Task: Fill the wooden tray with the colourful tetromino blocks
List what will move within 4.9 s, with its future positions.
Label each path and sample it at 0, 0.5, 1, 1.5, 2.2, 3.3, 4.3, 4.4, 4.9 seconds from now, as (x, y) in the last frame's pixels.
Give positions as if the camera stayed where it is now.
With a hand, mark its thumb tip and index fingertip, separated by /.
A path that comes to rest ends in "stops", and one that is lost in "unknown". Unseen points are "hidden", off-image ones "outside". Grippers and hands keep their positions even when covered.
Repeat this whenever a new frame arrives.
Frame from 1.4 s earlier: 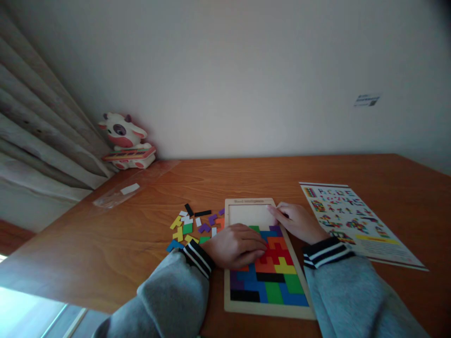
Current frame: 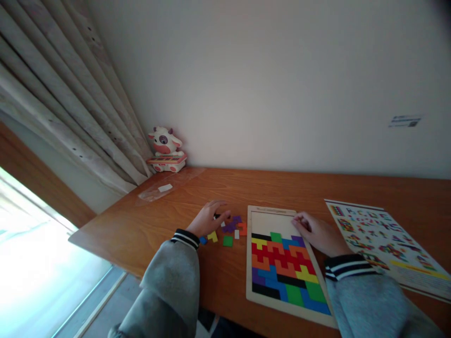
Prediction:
black bar block: (220, 210) (226, 210) (233, 211) (233, 215) (235, 211) (261, 224) hidden hidden (263, 221)
black bar block: (218, 216) (218, 216) (218, 216) (228, 215) (232, 211) (259, 223) (261, 228) stops
left hand: (230, 213)/(231, 206) (225, 233)/(221, 211) (232, 217)/(234, 209) (233, 217)/(238, 215) (233, 213)/(239, 212) (256, 224)/(259, 225) (261, 231)/(268, 226) (261, 233)/(268, 226) (260, 230)/(264, 218)
right hand: (294, 222)/(295, 223) (299, 225)/(297, 223) (302, 222)/(301, 221) (302, 221)/(301, 221) (300, 207)/(300, 213) (269, 227)/(265, 228) (270, 226)/(266, 225) (269, 227)/(266, 228) (272, 224)/(269, 224)

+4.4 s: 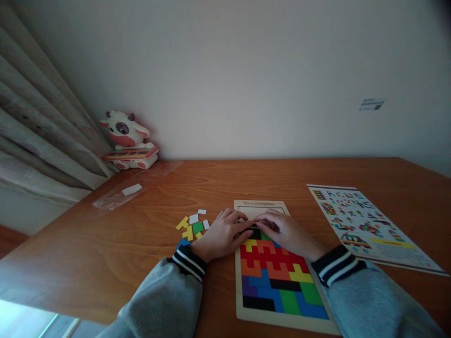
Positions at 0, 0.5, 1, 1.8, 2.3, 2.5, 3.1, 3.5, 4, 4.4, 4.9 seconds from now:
orange U-shaped block: (230, 228) (230, 228) (230, 228) (230, 228) (230, 228) (230, 228) (231, 229) (230, 226) (260, 220) (265, 213) (262, 210)
left hand: (251, 234)/(257, 224) (249, 230)/(252, 215) (250, 232)/(251, 223) (248, 227)/(246, 227) (207, 234)/(208, 213) (209, 251)/(211, 222) (232, 243)/(233, 225) (231, 234)/(231, 219) (263, 232)/(263, 218) (252, 226)/(258, 213) (250, 224)/(253, 212)
right hand: (258, 224)/(255, 225) (261, 220)/(257, 220) (260, 222)/(256, 222) (259, 223)/(257, 226) (264, 217)/(259, 218) (264, 216)/(260, 217) (266, 214)/(260, 216) (283, 198)/(272, 204) (265, 219)/(260, 213) (270, 211)/(264, 207) (269, 214)/(264, 209)

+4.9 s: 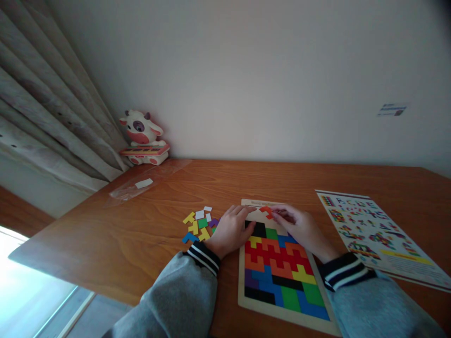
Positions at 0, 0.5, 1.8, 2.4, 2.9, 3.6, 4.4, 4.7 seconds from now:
orange U-shaped block: (266, 211) (253, 212) (248, 215) stops
blue T-shaped block: (190, 238) (190, 238) (190, 238) (190, 238) (190, 238) (190, 238) (233, 213) (248, 203)
left hand: (254, 223)/(257, 211) (248, 213)/(254, 211) (229, 215)/(235, 211) (218, 232)/(223, 219) (223, 236)/(228, 223) (182, 246)/(189, 233) (232, 218)/(231, 213) (247, 212)/(246, 205)
right hand: (273, 215)/(269, 210) (272, 214)/(268, 211) (273, 214)/(269, 214) (273, 215)/(269, 214) (273, 216)/(268, 214) (274, 215)/(269, 214) (260, 212)/(256, 203) (253, 204)/(250, 201)

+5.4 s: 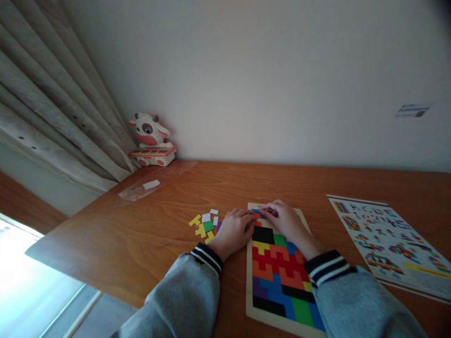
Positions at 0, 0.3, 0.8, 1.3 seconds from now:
left hand: (254, 223)/(259, 222) (254, 222)/(259, 221) (242, 219)/(247, 216) (223, 228)/(224, 216)
right hand: (261, 210)/(260, 211) (261, 209)/(261, 210) (271, 215)/(266, 213) (270, 218)/(264, 215)

